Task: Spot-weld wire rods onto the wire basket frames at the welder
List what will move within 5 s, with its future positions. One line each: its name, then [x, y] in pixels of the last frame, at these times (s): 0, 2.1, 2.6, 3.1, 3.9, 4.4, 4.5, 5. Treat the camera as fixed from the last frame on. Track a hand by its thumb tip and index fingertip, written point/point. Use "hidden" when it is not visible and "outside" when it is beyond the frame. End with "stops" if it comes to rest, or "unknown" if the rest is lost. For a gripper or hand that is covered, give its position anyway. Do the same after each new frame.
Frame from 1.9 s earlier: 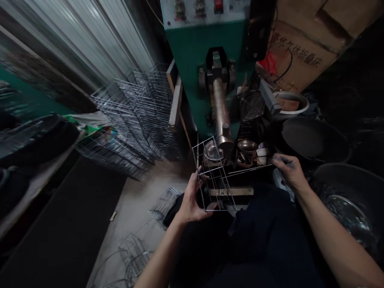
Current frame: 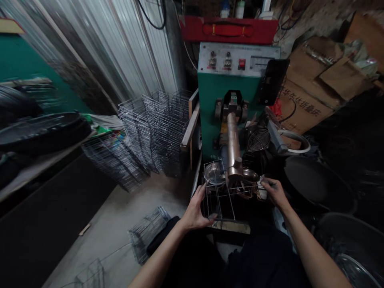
wire basket frame: [220, 193] hidden hidden hidden [226, 218] [227, 217] [227, 218] [224, 214]
curved wire rod: hidden hidden hidden [375, 227] [250, 197] [253, 196] [253, 196] [247, 193]
right hand: [260, 182]/[263, 188] outside outside outside [265, 193]/[275, 203] [267, 191]/[279, 202] [266, 191]/[278, 201] [262, 188]/[272, 196]

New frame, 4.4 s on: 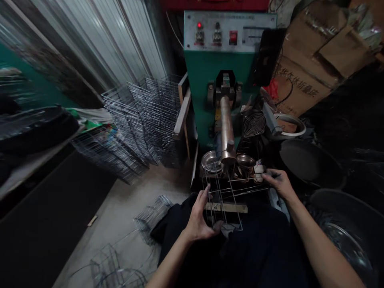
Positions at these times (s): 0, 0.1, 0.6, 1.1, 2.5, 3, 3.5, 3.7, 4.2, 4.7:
wire basket frame: [223, 200] [223, 200] [220, 197] [218, 191] hidden [205, 235] [219, 216] [217, 202] [218, 192] [218, 190]
curved wire rod: [247, 179] [247, 179] [242, 177] [241, 172] hidden hidden hidden [241, 181] [237, 175] [239, 172]
left hand: [218, 223]/[208, 187] [218, 223]/[208, 188] [216, 219]/[208, 190] [215, 215]/[204, 185] unknown
right hand: [260, 174]/[272, 183] [260, 174]/[271, 182] [256, 171]/[266, 178] [253, 167]/[262, 173] unknown

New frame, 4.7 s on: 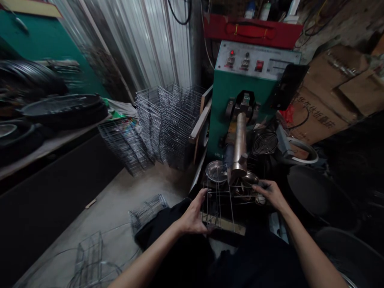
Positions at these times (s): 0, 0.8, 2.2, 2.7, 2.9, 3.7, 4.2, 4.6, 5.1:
wire basket frame: [221, 200] [220, 201] [220, 189] [222, 197] [216, 225] outside outside outside outside
left hand: [212, 228]/[209, 189] [216, 229]/[213, 187] [216, 212]/[212, 178] [218, 225]/[213, 190] [215, 257]/[205, 215] [215, 220]/[216, 210] [223, 203]/[222, 205] [220, 193]/[217, 197] [218, 186]/[216, 191]
right hand: [252, 185]/[262, 192] [255, 188]/[257, 189] [242, 181]/[246, 185] [259, 187]/[259, 183] [280, 211]/[279, 198] [253, 221]/[250, 222] [250, 213]/[246, 212] [245, 200]/[242, 200] [241, 193]/[241, 198]

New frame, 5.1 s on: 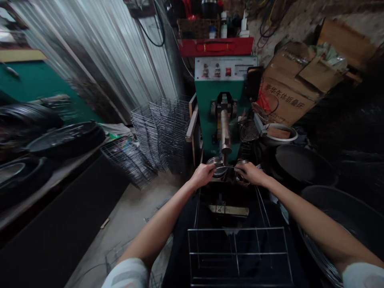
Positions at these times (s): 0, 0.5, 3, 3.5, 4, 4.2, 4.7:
wire basket frame: [238, 236] [239, 234] hidden hidden [218, 199] [218, 199] [209, 194]
curved wire rod: hidden hidden hidden hidden hidden [298, 193] [238, 179]
right hand: [234, 170]/[236, 174] [234, 169]/[237, 174] [326, 241]/[330, 240] [322, 240]/[329, 241] [337, 236]/[335, 234] [301, 198]/[295, 195] [244, 185]/[234, 182]

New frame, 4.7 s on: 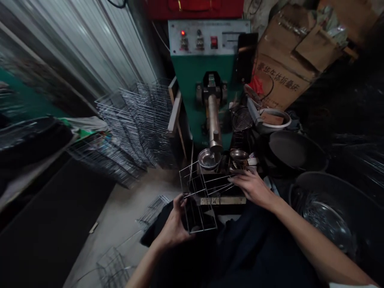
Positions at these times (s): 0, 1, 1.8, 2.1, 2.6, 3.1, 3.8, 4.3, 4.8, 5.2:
wire basket frame: [200, 198] [190, 185] [188, 180] [186, 176] [188, 183] [176, 180] [170, 171] [163, 169] [161, 167] [162, 162]
curved wire rod: [232, 178] [217, 166] [220, 163] [230, 158] hidden hidden hidden hidden hidden hidden
curved wire rod: hidden hidden hidden hidden hidden [307, 198] [221, 171] [219, 169] [217, 167] [217, 165]
left hand: [195, 228]/[187, 195] [190, 212]/[181, 185] [187, 205]/[178, 180] [185, 200]/[176, 173] [188, 208]/[177, 180] [169, 210]/[162, 170] [154, 208]/[146, 158] [151, 201]/[137, 158] [152, 203]/[132, 160] [149, 194]/[133, 156]
right hand: [238, 184]/[227, 182] [220, 170]/[214, 170] [222, 164]/[220, 163] [241, 162]/[239, 158] [314, 221]/[323, 228] [303, 196]/[304, 197] [228, 178]/[218, 175] [225, 174]/[216, 173] [223, 171]/[215, 170] [222, 169]/[213, 168]

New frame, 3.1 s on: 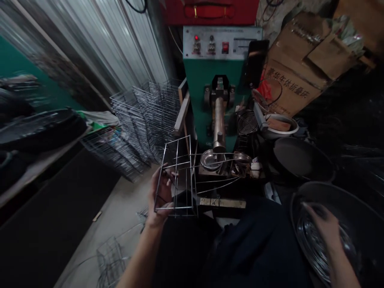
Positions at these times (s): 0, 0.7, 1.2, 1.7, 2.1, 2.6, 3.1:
wire basket frame: [179, 176] [173, 167] [167, 165] [166, 163] [167, 158] [166, 158] [168, 151]
curved wire rod: [309, 208] [222, 172] [220, 170] [219, 168] [219, 166] [222, 164] [215, 165]
left hand: [169, 204]/[166, 166] [157, 200]/[153, 153] [155, 193]/[145, 152] [156, 195]/[141, 153] [153, 186]/[142, 150] [156, 176]/[145, 143] [154, 162]/[148, 136]
right hand: [305, 206]/[306, 207] [229, 180]/[219, 176] [226, 176]/[217, 174] [224, 173]/[216, 171] [223, 171]/[215, 169] [231, 169]/[224, 169] [231, 166]/[223, 164]

